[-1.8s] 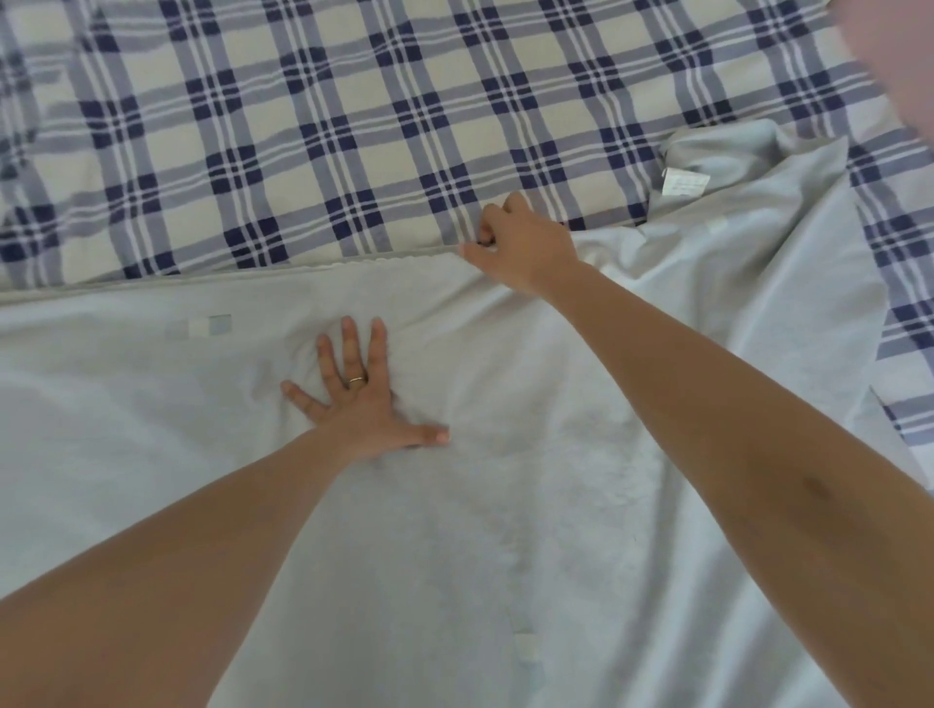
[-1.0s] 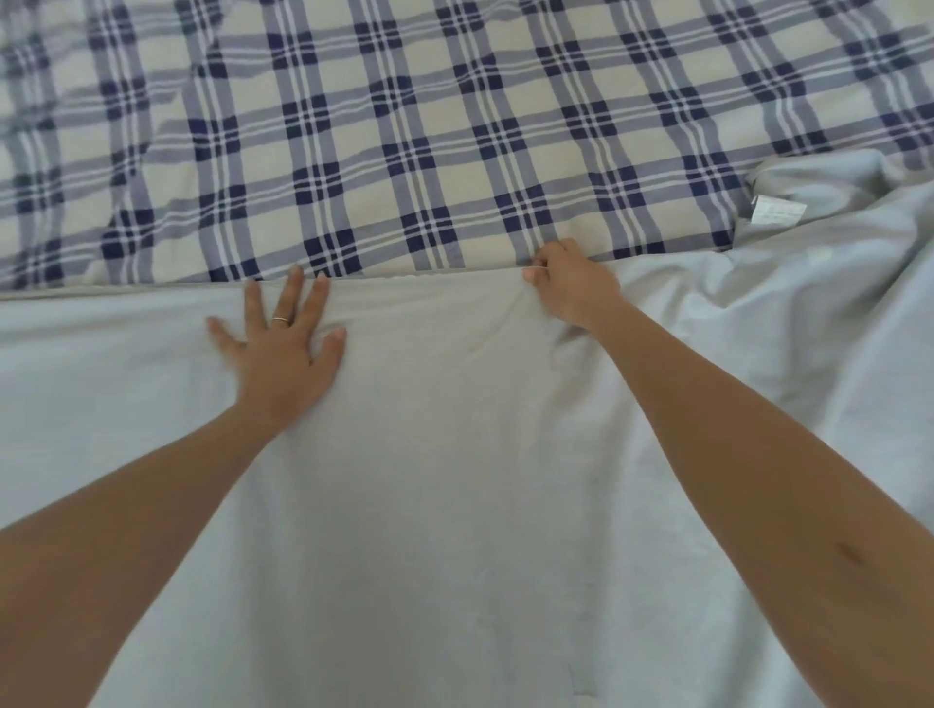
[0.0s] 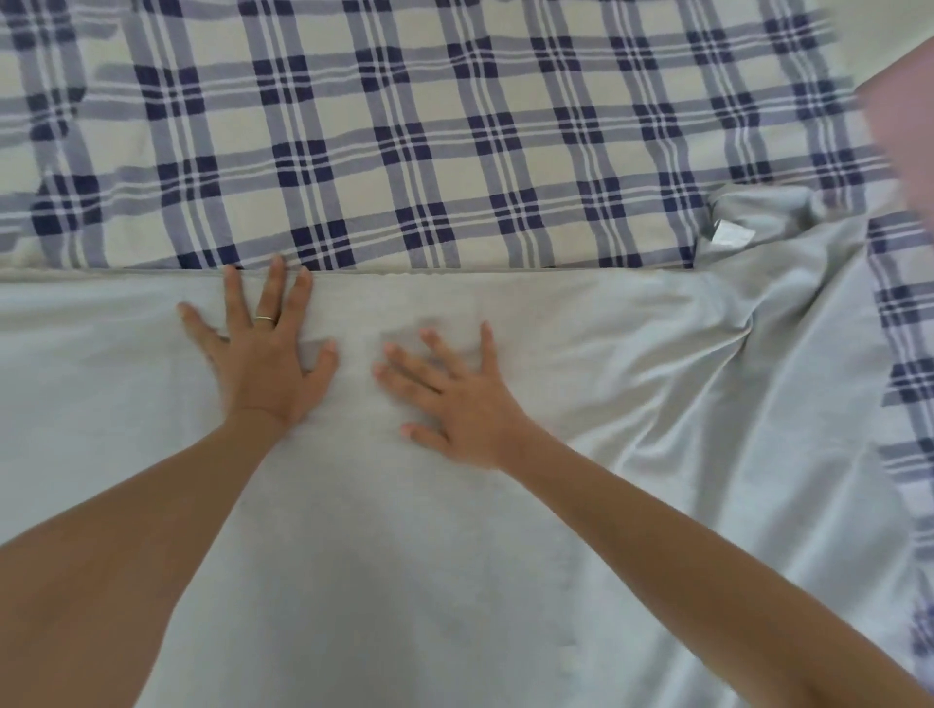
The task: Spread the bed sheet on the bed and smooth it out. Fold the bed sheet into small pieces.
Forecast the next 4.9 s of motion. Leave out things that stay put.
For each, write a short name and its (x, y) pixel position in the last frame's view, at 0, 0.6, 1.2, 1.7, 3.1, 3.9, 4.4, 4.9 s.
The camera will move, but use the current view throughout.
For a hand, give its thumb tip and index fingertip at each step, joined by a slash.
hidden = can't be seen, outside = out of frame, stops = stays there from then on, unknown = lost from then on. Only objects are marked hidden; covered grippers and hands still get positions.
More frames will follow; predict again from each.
light grey bed sheet: (467, 511) (405, 517) (370, 558) (348, 569) (412, 566) (502, 559) outside (290, 633)
left hand: (331, 338)/(301, 273) (336, 337)/(302, 276) (273, 495)/(266, 428) (220, 466)/(191, 402) outside outside/(486, 695) (552, 702)/(551, 682) outside/(367, 646)
right hand: (410, 422)/(394, 366) (379, 275)/(400, 273) (368, 277)/(400, 267) (333, 321)/(355, 265) outside/(633, 669) outside outside outside

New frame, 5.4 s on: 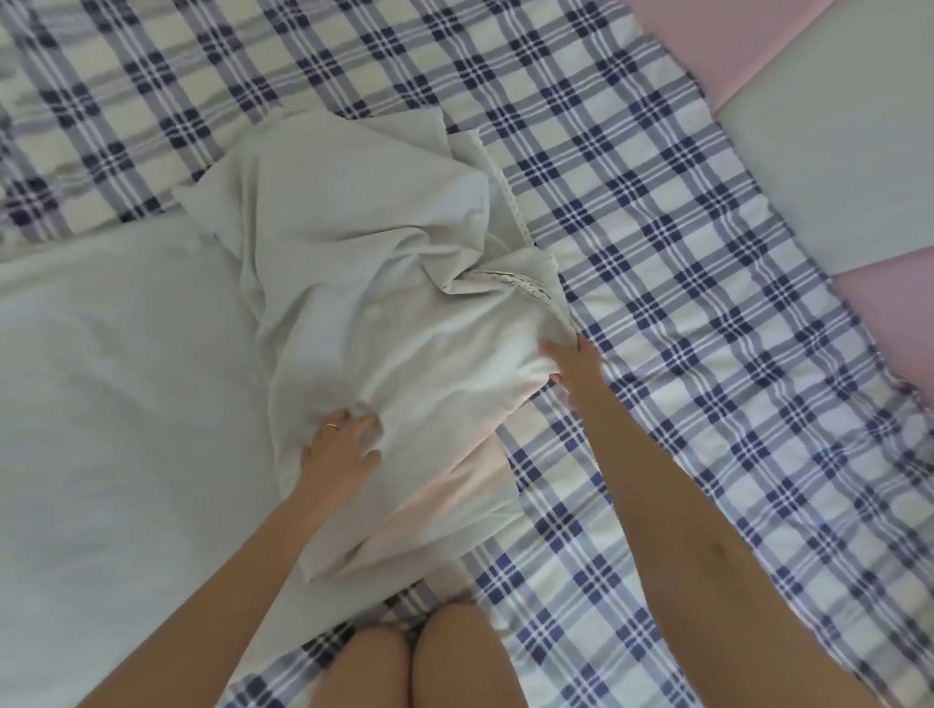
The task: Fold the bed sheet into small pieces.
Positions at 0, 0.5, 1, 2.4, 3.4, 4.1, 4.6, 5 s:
light grey bed sheet: (285, 401) (280, 397) (291, 397) (282, 422) (235, 433) (330, 362) (421, 308) (397, 327)
left hand: (372, 449)/(370, 415) (437, 381)/(418, 336) (443, 543)/(452, 482) (335, 305)/(327, 300) (279, 347)/(292, 331) (522, 186)/(498, 104) (541, 339)/(555, 310) (467, 459)/(463, 417)
right hand: (540, 342)/(554, 335) (403, 496)/(411, 487) (493, 348)/(481, 354) (482, 397)/(475, 399) (377, 421)/(389, 392) (576, 261)/(571, 256) (693, 321)/(697, 336) (611, 419)/(612, 410)

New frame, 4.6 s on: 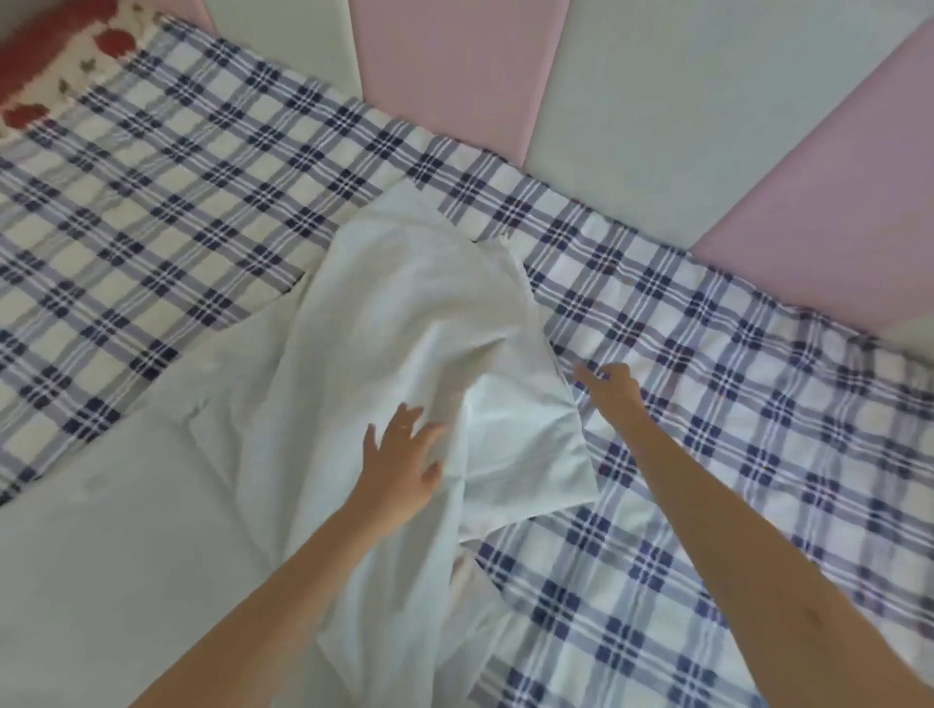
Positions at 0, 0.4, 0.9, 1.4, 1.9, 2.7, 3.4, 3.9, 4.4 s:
light grey bed sheet: (314, 474) (302, 501) (383, 450) (376, 461) (429, 421) (413, 365) (389, 425) (336, 513) (329, 541)
left hand: (437, 452)/(442, 416) (425, 603)/(408, 557) (546, 599)/(535, 542) (457, 559)/(436, 497) (446, 397)/(340, 379) (446, 377)/(328, 368) (440, 367)/(329, 369) (433, 407)/(368, 341) (296, 468)/(273, 455)
right hand: (575, 365)/(587, 375) (552, 487)/(555, 473) (699, 394)/(725, 401) (649, 496)/(651, 482) (481, 309)/(515, 264) (491, 254)/(475, 238) (464, 368)/(429, 324) (452, 494)/(428, 448) (448, 476)/(461, 482)

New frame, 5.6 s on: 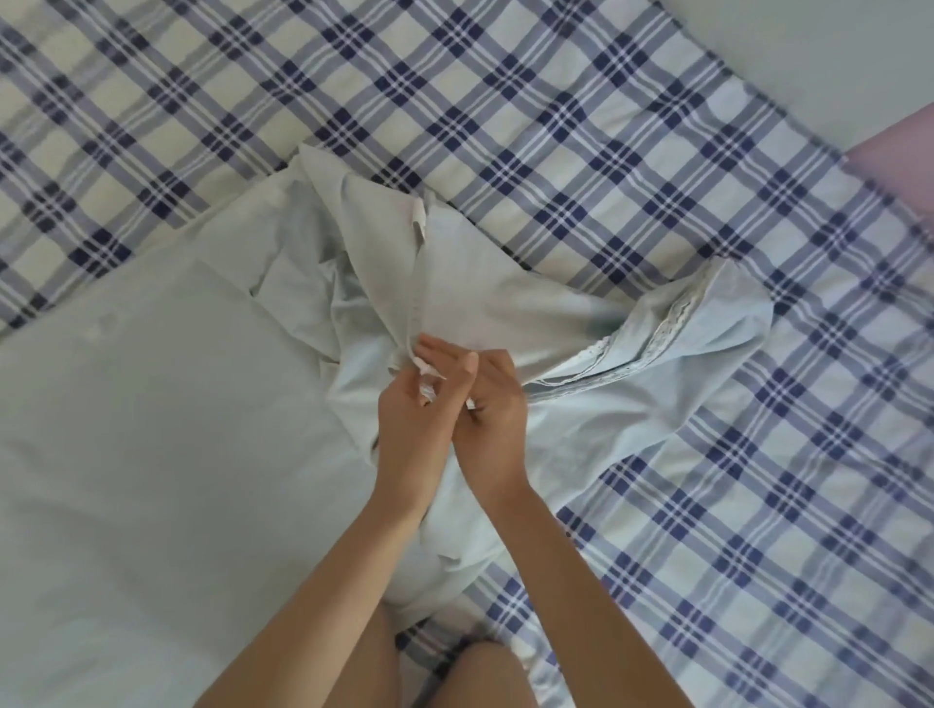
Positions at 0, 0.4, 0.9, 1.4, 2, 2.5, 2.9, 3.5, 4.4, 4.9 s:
light grey bed sheet: (336, 423) (351, 419) (362, 411) (393, 393) (428, 421) (271, 487) (137, 589) hidden hidden hidden
left hand: (461, 356)/(472, 379) (435, 326)/(445, 356) (395, 311)/(384, 314) (569, 435)/(562, 386) (505, 358)/(543, 343) (390, 446)/(409, 436) (400, 362)/(401, 349) unknown
right hand: (442, 364)/(422, 339) (604, 345)/(640, 294) (732, 336)/(743, 322) (731, 450)/(784, 425) (835, 519)/(840, 465) (930, 577)/(835, 487) unknown

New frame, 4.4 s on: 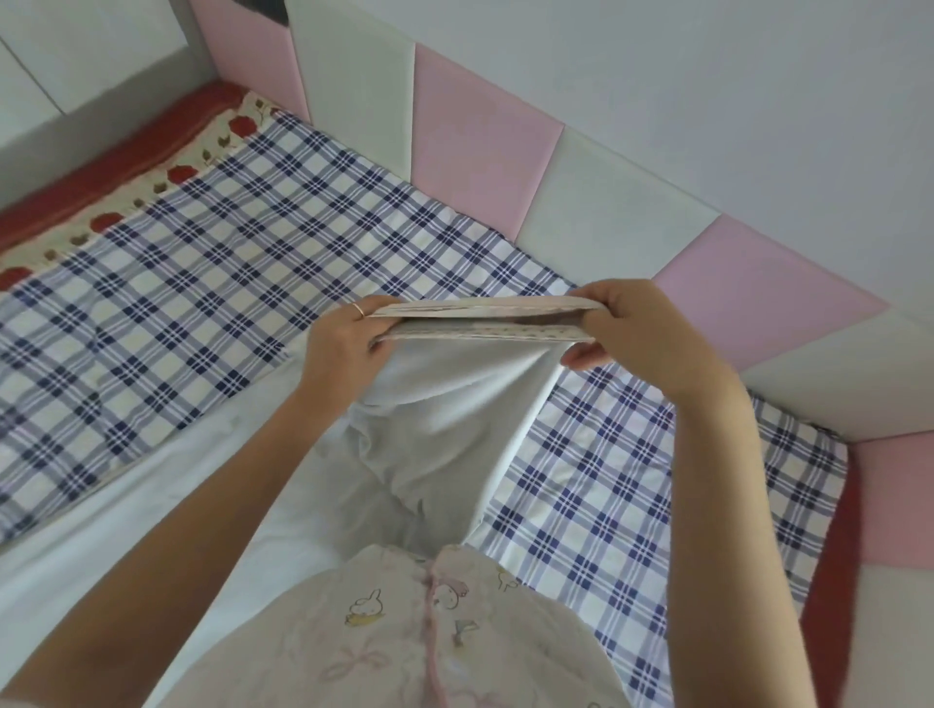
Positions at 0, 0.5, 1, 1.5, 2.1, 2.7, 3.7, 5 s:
light grey bed sheet: (358, 460) (362, 483) (378, 497) (395, 457) (402, 469) (390, 467) (365, 492) (152, 703)
left hand: (388, 321)/(399, 307) (367, 362)/(373, 357) (378, 398)/(393, 385) (382, 355)/(399, 345) (388, 372)/(401, 367) (343, 379)/(340, 386) (338, 595)/(380, 516) outside
right hand: (595, 317)/(554, 321) (649, 336)/(637, 297) (708, 288)/(689, 267) (719, 326)/(717, 299) (733, 347)/(718, 328) (723, 356)/(705, 342) (573, 605)/(563, 535) (421, 706)/(400, 694)

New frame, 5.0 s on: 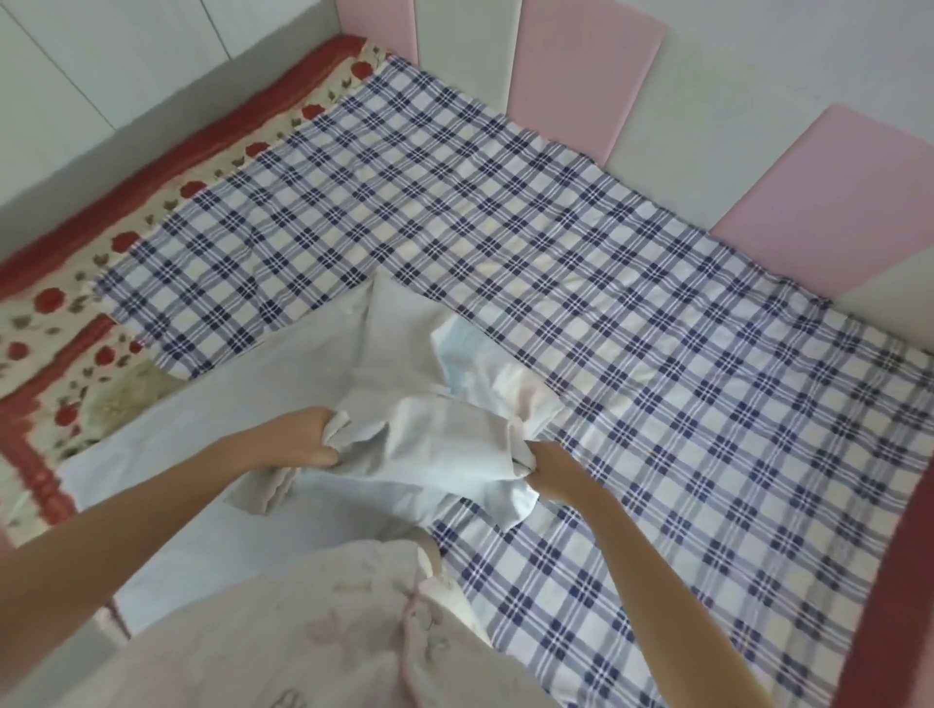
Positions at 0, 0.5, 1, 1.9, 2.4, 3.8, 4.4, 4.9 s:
light grey bed sheet: (343, 416) (373, 512) (310, 531) (123, 670) outside outside outside outside
left hand: (339, 460)/(339, 451) (350, 605)/(360, 601) (296, 651)/(288, 615) outside outside outside outside outside
right hand: (532, 469)/(513, 464) (558, 645)/(539, 601) (447, 495)/(447, 477) outside outside outside outside outside

